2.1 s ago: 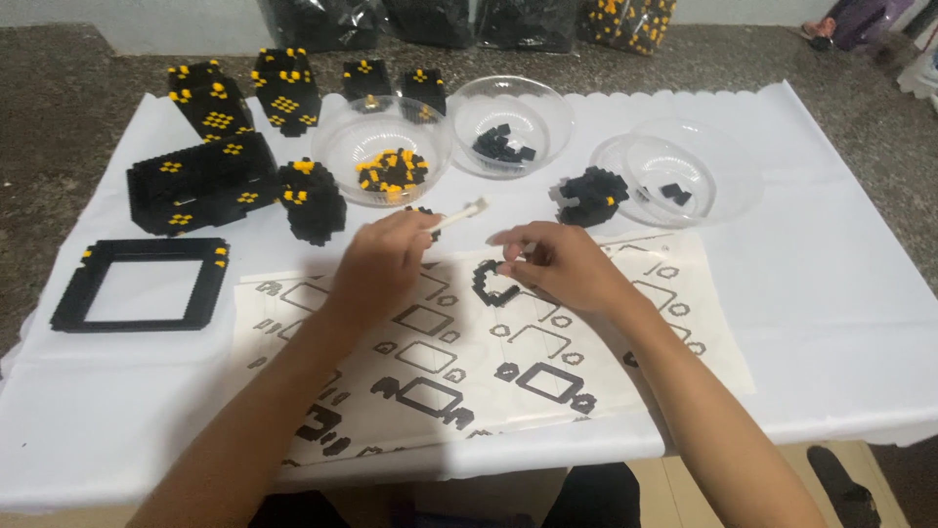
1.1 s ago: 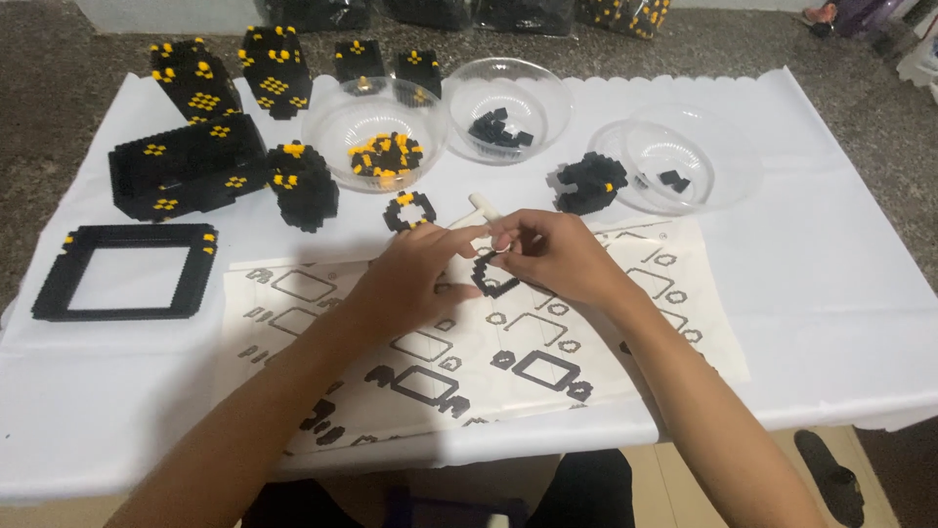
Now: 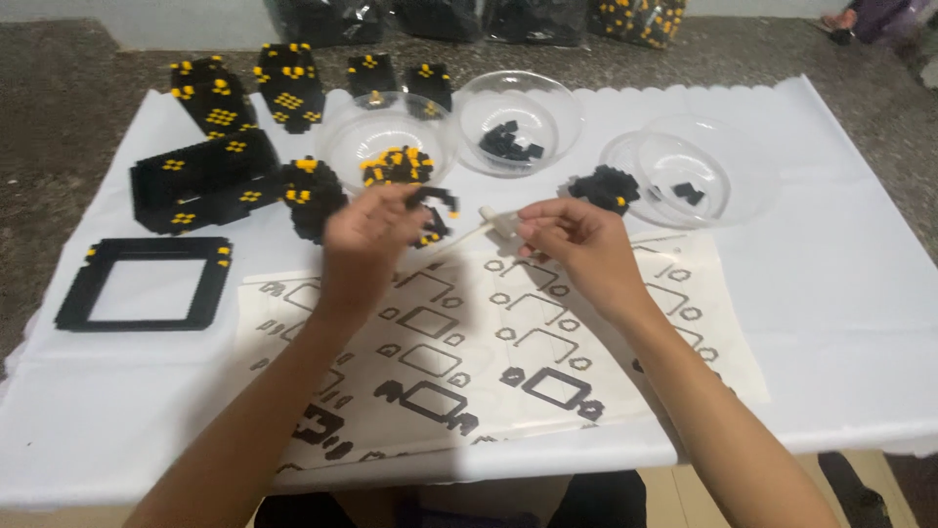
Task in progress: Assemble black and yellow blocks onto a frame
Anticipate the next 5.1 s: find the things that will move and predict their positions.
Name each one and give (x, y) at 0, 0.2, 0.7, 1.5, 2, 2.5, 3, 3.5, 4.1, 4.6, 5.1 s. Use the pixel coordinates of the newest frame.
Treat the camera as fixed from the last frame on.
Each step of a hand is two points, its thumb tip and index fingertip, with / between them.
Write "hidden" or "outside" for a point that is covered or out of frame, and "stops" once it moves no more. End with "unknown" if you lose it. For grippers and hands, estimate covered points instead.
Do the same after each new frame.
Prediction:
small open ring of black blocks with yellow accent: (429, 213) (295, 170) (292, 148) (319, 163) (324, 164) (328, 164) (330, 165) (398, 182) (477, 221) (481, 244) (482, 237)
tiny black block: hidden hidden hidden hidden hidden (382, 174) (375, 152) (437, 175) (524, 207) (558, 186) (541, 202)
left hand: (427, 214)/(424, 193) (288, 172)/(291, 147) (288, 159)/(285, 141) (312, 163)/(309, 143) (313, 165)/(307, 145) (319, 169)/(312, 150) (321, 169)/(316, 148) (398, 194)/(390, 169) (470, 209)/(472, 191) (477, 217)/(481, 211) (488, 220)/(491, 210)
right hand: (520, 237)/(517, 216) (520, 238)/(516, 219) (506, 242)/(504, 223) (402, 183)/(388, 166) (396, 176)/(388, 170) (387, 185)/(379, 171) (382, 144)/(373, 143) (492, 207)/(481, 206) (535, 220)/(524, 201) (570, 196)/(558, 182) (548, 210)/(542, 194)

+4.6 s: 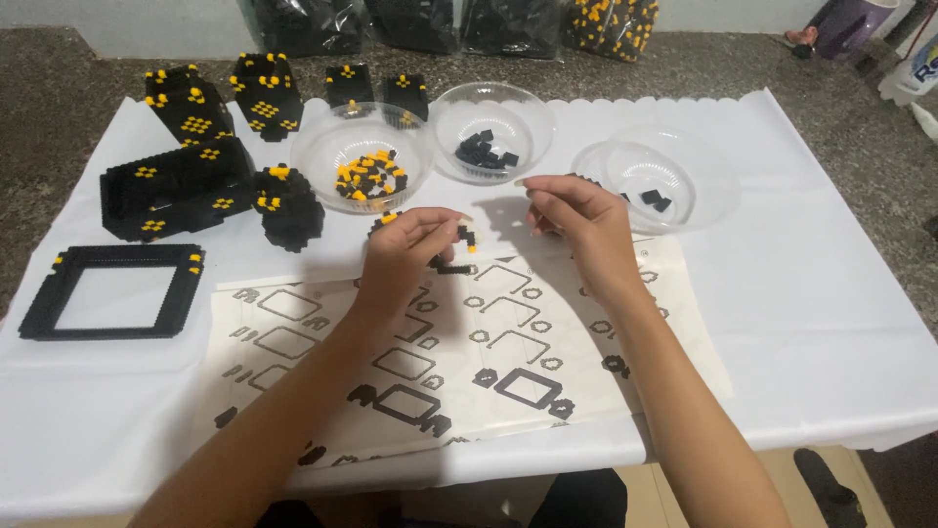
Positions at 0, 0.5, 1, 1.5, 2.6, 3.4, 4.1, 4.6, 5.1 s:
small open ring of black blocks with yellow accent: (454, 248) (454, 241) (455, 244) (456, 243) (465, 251) (461, 254) (460, 255) (462, 280) (464, 284)
tiny black block: (528, 191) (512, 206) (490, 228) (483, 233) hidden hidden hidden hidden hidden
left hand: (449, 222)/(454, 215) (460, 225)/(463, 214) (462, 228)/(465, 213) (468, 235)/(465, 206) (477, 234)/(475, 222) (472, 240)/(471, 231) (474, 242)/(472, 233) (445, 224)/(441, 213) (434, 216)/(443, 214)
right hand: (540, 201)/(528, 187) (518, 214)/(513, 198) (500, 240)/(492, 222) (493, 246)/(486, 226) (487, 261)/(484, 228) (485, 261)/(489, 226) (483, 260)/(486, 229) (488, 280)/(482, 258) (497, 285)/(486, 266)

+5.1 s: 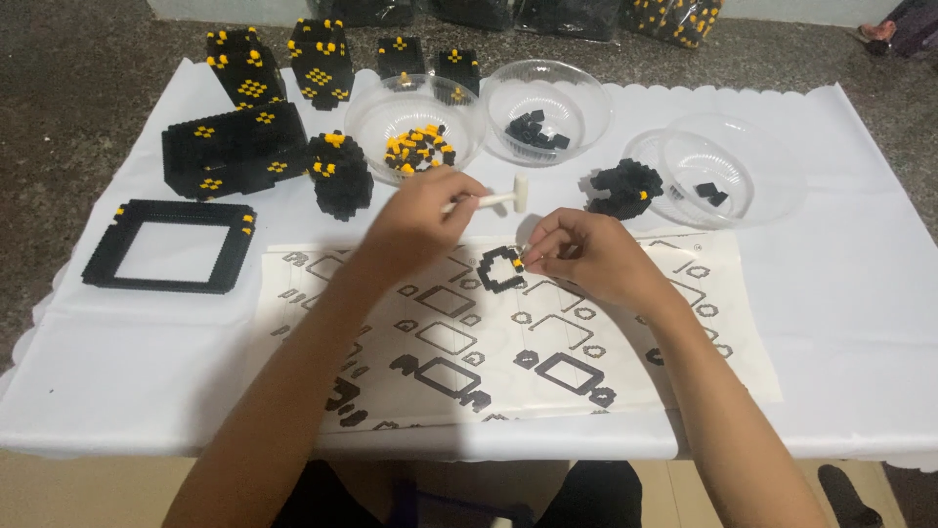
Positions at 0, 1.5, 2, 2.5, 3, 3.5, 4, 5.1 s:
small white mallet: (494, 199) (502, 246) (485, 192) (457, 276) (457, 279) (458, 283) (448, 277) (454, 302)
small open ring of black blocks with yellow accent: (501, 268) (501, 271) (499, 271) (482, 305) stops
left hand: (477, 196)/(485, 196) (490, 231)/(486, 238) (468, 193)/(472, 194) (427, 280)/(438, 270) (417, 313)/(440, 280) (414, 319)/(436, 285) (401, 320)/(424, 288) (415, 351)/(432, 301)
right hand: (535, 272)/(525, 252) (527, 276)/(531, 257) (513, 288)/(518, 253) (495, 340)/(492, 275) (495, 331)/(489, 255) (496, 333)/(488, 257) (499, 334)/(490, 263) (501, 330)/(497, 284)

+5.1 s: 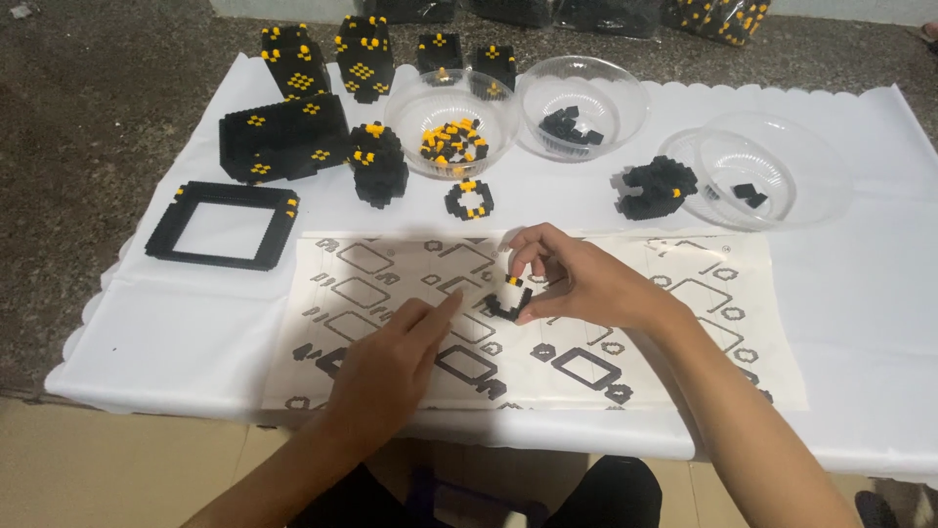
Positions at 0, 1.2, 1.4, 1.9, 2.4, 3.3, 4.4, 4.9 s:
small white mallet: (478, 290) (516, 287) (502, 278) (496, 242) hidden hidden hidden hidden
small open ring of black blocks with yellow accent: (509, 298) (510, 298) (507, 299) (514, 265) (561, 183) (566, 178) (555, 209) (559, 216)
left hand: (438, 335)/(456, 289) (479, 312)/(503, 284) (472, 306)/(492, 281) (495, 256)/(498, 234) (546, 204)/(545, 158) (547, 202)/(547, 180) (541, 212)/(543, 187) (544, 210)/(546, 183)
right hand: (522, 321)/(520, 276) (521, 326)/(506, 257) (516, 328)/(503, 255) (528, 289)/(514, 226) (564, 211)/(561, 190) (578, 213)/(570, 191) (571, 218)/(565, 204) (584, 212)/(577, 205)

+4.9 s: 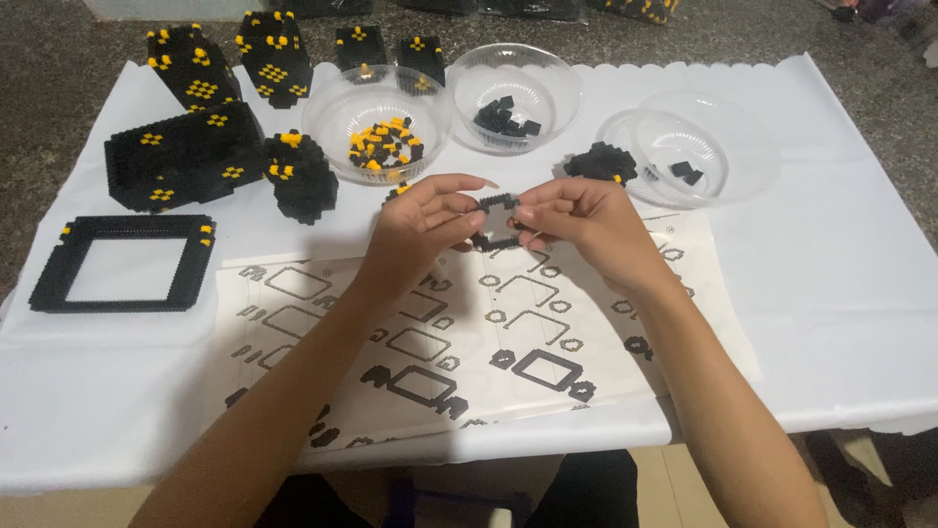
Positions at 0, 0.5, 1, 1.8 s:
right hand: (522, 215)/(515, 208) (534, 204)/(524, 208) (537, 201)/(522, 205) (527, 222)/(520, 199)

